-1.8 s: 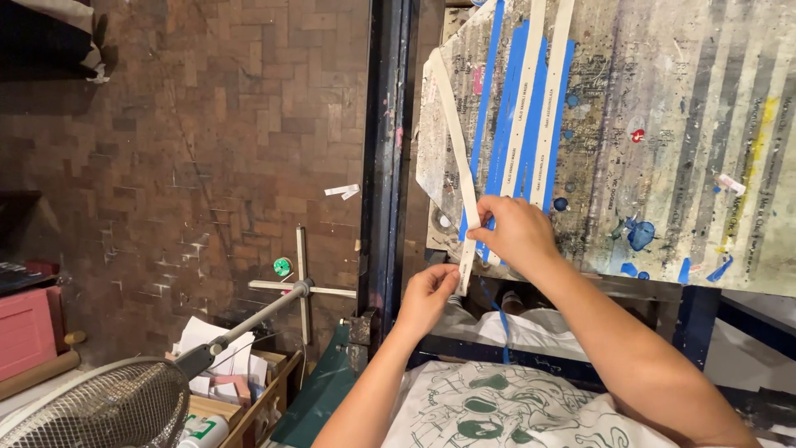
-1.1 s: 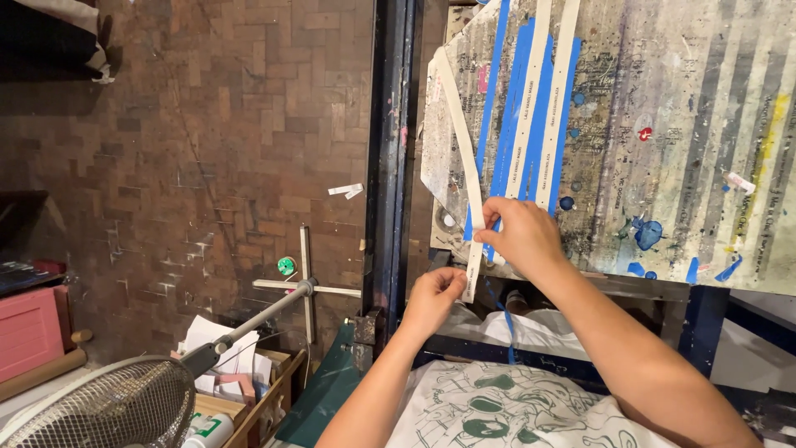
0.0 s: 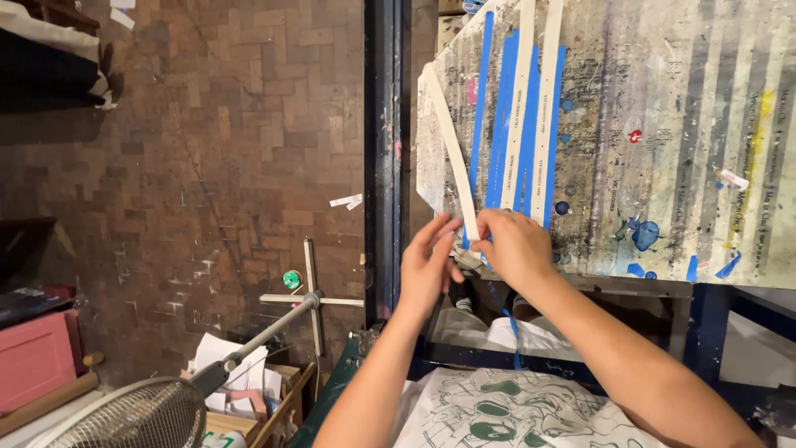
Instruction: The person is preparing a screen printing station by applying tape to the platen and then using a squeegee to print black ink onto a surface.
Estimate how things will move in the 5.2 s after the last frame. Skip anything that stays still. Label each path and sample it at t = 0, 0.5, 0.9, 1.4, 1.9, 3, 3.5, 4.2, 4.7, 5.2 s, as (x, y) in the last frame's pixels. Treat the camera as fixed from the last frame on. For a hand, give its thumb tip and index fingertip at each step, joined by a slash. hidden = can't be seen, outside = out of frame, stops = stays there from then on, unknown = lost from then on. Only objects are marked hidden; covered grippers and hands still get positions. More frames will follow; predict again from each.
cream fabric ribbon: (456, 162) (487, 115) (494, 108) (493, 108) (492, 109) (491, 123) (489, 130) (489, 136) (491, 147) (491, 147)
left hand: (445, 234)/(451, 220) outside (510, 12)/outside (509, 12)/outside (510, 11)/outside (503, 73)/(499, 21) (497, 80)/(498, 17) (498, 94)/(504, 11) (484, 296)/(484, 272) (493, 278)/(497, 289)
right hand: (476, 249)/(484, 240) (478, 244)/(493, 181) (487, 243)/(484, 198) (486, 244)/(483, 207) (484, 243)/(483, 205) (483, 245)/(480, 195) (481, 251)/(478, 201) (489, 306)/(486, 269) (553, 348)/(549, 323) (553, 333)/(547, 308)

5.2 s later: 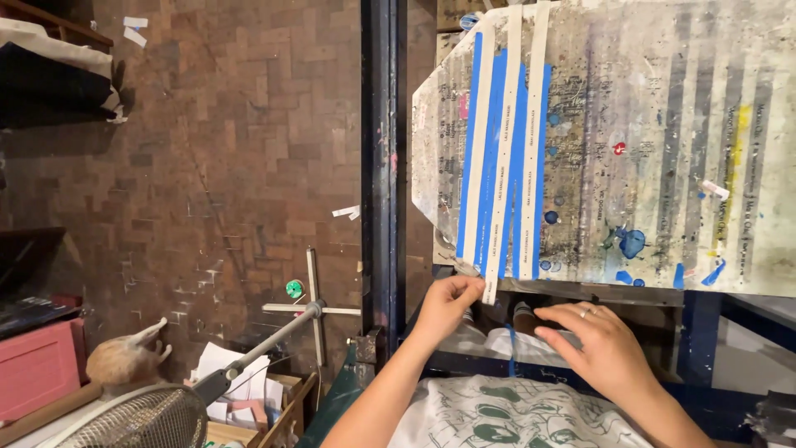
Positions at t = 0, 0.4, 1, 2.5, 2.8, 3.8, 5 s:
cream fabric ribbon: (505, 143) (507, 154) (520, 166) (509, 173) (507, 191) (487, 156) (485, 151)
left hand: (483, 283)/(487, 293) (503, 316)/(511, 318) (457, 378)/(462, 385) (396, 412)/(400, 421) (429, 346)/(433, 318) (485, 293)/(491, 292) (481, 290)/(481, 283)
right hand: (541, 336)/(536, 312) (550, 225)/(500, 236) (543, 145)/(506, 138) (500, 212)/(486, 196) (504, 279)/(500, 271) (499, 270)/(504, 257) (504, 264)/(508, 255)

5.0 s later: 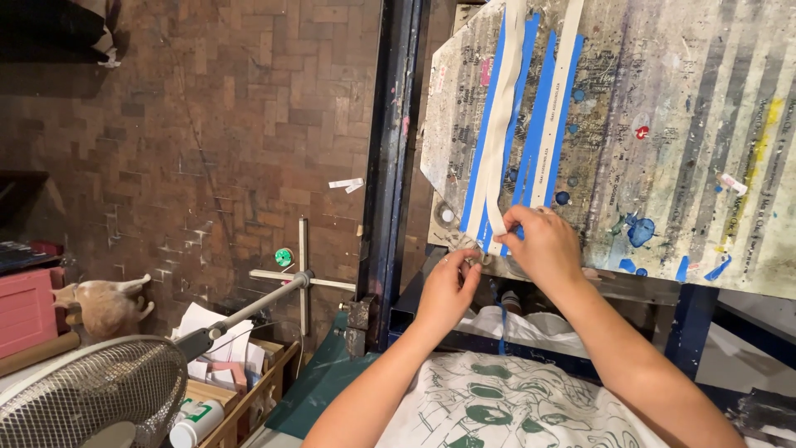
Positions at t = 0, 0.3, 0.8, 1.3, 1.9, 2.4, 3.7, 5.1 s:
cream fabric ribbon: (485, 156) (485, 156) (485, 156) (485, 156) (485, 156) (485, 156) (485, 156) (497, 110)
cream fabric ribbon: (499, 124) (500, 122) (531, 110) (530, 88) (532, 90) (530, 93) (525, 112) (537, 95)
left hand: (479, 267)/(479, 260) (500, 223)/(502, 214) outside outside outside outside (535, 100)/(516, 38) outside
right hand: (504, 243)/(510, 234) (506, 241)/(512, 234) (500, 238)/(525, 186) (500, 236)/(507, 200) (500, 238)/(505, 193) (513, 235)/(513, 155) (500, 239)/(515, 136) (480, 233)/(477, 195)

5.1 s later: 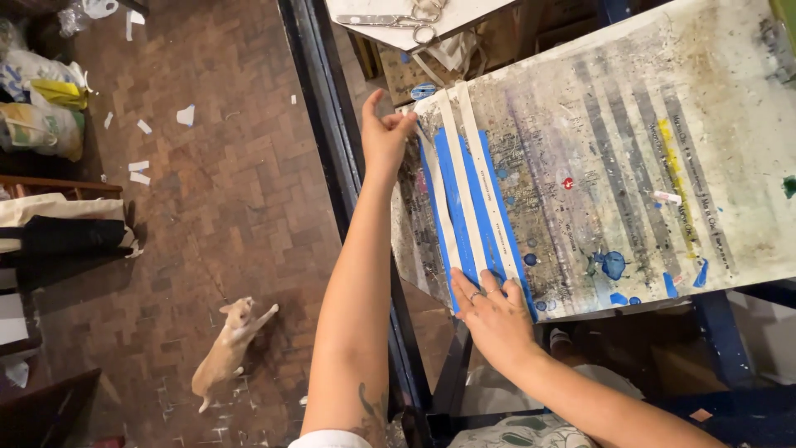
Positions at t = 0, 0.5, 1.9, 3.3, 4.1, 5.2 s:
cream fabric ribbon: (485, 184) (485, 184) (485, 184) (485, 184) (491, 203) (510, 201)
left hand: (416, 118)/(380, 94) (437, 130)/(424, 119) (432, 107)/(413, 100) (452, 236)/(437, 188) (524, 368)/(528, 339) (542, 342)/(579, 322)
right hand: (475, 311)/(457, 279) (476, 311)/(458, 279) (483, 311)/(456, 277) (485, 388)/(486, 357) (540, 338)/(534, 335) (584, 345)/(568, 341)

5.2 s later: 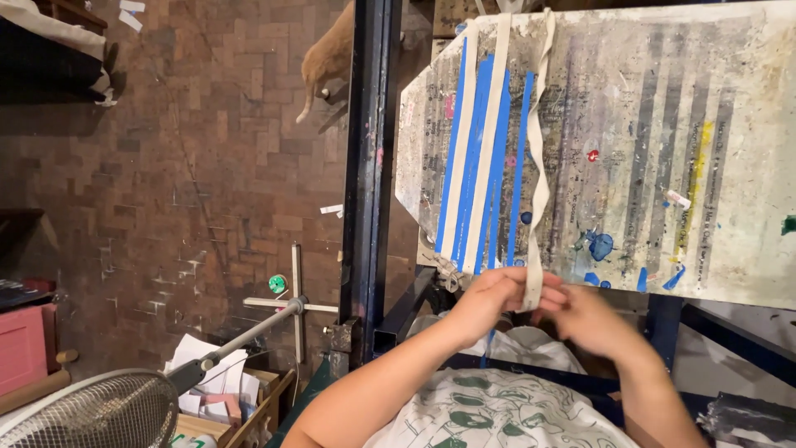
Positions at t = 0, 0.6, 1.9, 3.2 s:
cream fabric ribbon: (537, 152) (521, 153) (521, 150) (539, 118)
left hand: (520, 289)/(561, 282) (489, 288)/(507, 284) (492, 312)/(469, 318) outside
right hand: (550, 308)/(534, 303) (497, 263)/(511, 249) (498, 271)/(511, 247) (512, 262)/(497, 204)

